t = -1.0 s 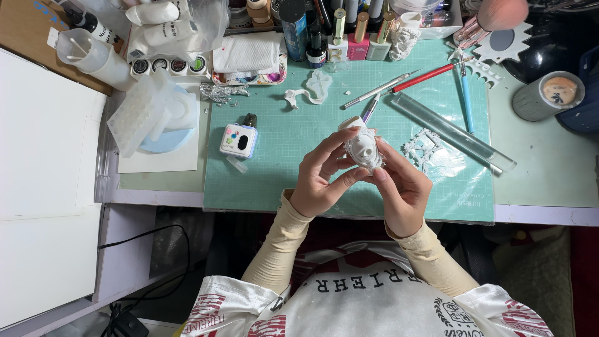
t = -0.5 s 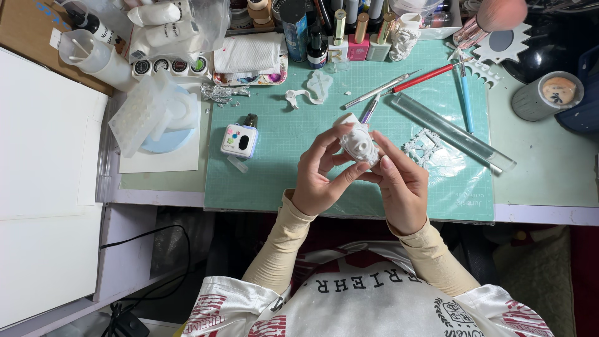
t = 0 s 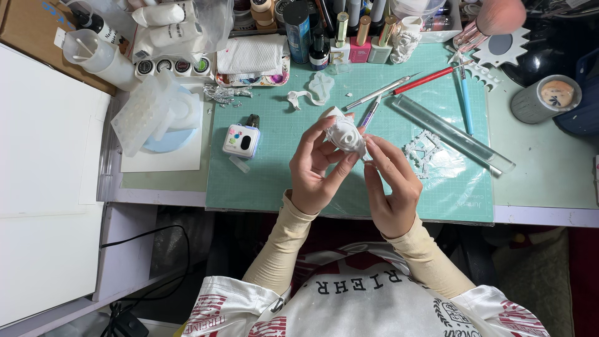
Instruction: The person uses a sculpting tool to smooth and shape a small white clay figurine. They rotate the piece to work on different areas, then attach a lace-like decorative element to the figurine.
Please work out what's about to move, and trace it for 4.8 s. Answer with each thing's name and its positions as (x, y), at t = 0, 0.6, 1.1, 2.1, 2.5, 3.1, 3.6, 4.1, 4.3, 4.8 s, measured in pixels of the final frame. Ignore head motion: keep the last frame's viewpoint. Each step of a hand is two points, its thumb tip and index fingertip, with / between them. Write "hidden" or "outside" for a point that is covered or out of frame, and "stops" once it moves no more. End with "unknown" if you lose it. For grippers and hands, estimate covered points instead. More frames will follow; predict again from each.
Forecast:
white clay figurine: (345, 135) (356, 141) (367, 154) (369, 152) (362, 143) (367, 147) (368, 146) (369, 147) (370, 148) (375, 158)
left hand: (352, 154)/(334, 114) (361, 166)/(351, 123) (368, 182)/(362, 134) (356, 165)/(354, 125) (359, 159)/(343, 112) (360, 159)/(354, 123) (358, 160)/(351, 124) (361, 161)/(353, 126) (360, 164)/(353, 126) (369, 175)/(362, 132)
right hand: (369, 164)/(366, 139) (374, 162)/(379, 145) (379, 171)/(372, 131) (392, 162)/(377, 129) (363, 170)/(372, 121) (376, 166)/(377, 123) (371, 165)/(387, 110) (376, 163)/(388, 111) (377, 163)/(387, 111) (384, 175)/(376, 143)

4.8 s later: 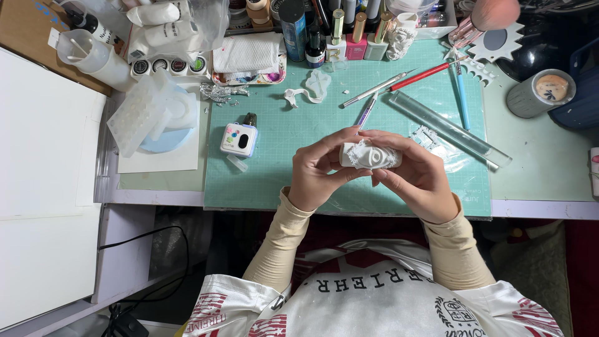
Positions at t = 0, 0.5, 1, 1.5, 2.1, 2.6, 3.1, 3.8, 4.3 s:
left hand: (365, 173)/(358, 130) (371, 174)/(373, 149) (366, 178)/(367, 149) (363, 174)/(364, 148) (367, 172)/(366, 146) (367, 173)/(366, 148) (357, 159)/(356, 121) (370, 175)/(369, 141) (367, 170)/(366, 143)
right hand: (380, 172)/(372, 141) (385, 182)/(378, 149) (385, 176)/(378, 146) (384, 172)/(374, 146) (383, 177)/(386, 131) (382, 169)/(377, 141) (382, 164)/(379, 134) (383, 164)/(378, 138) (381, 168)/(375, 142)

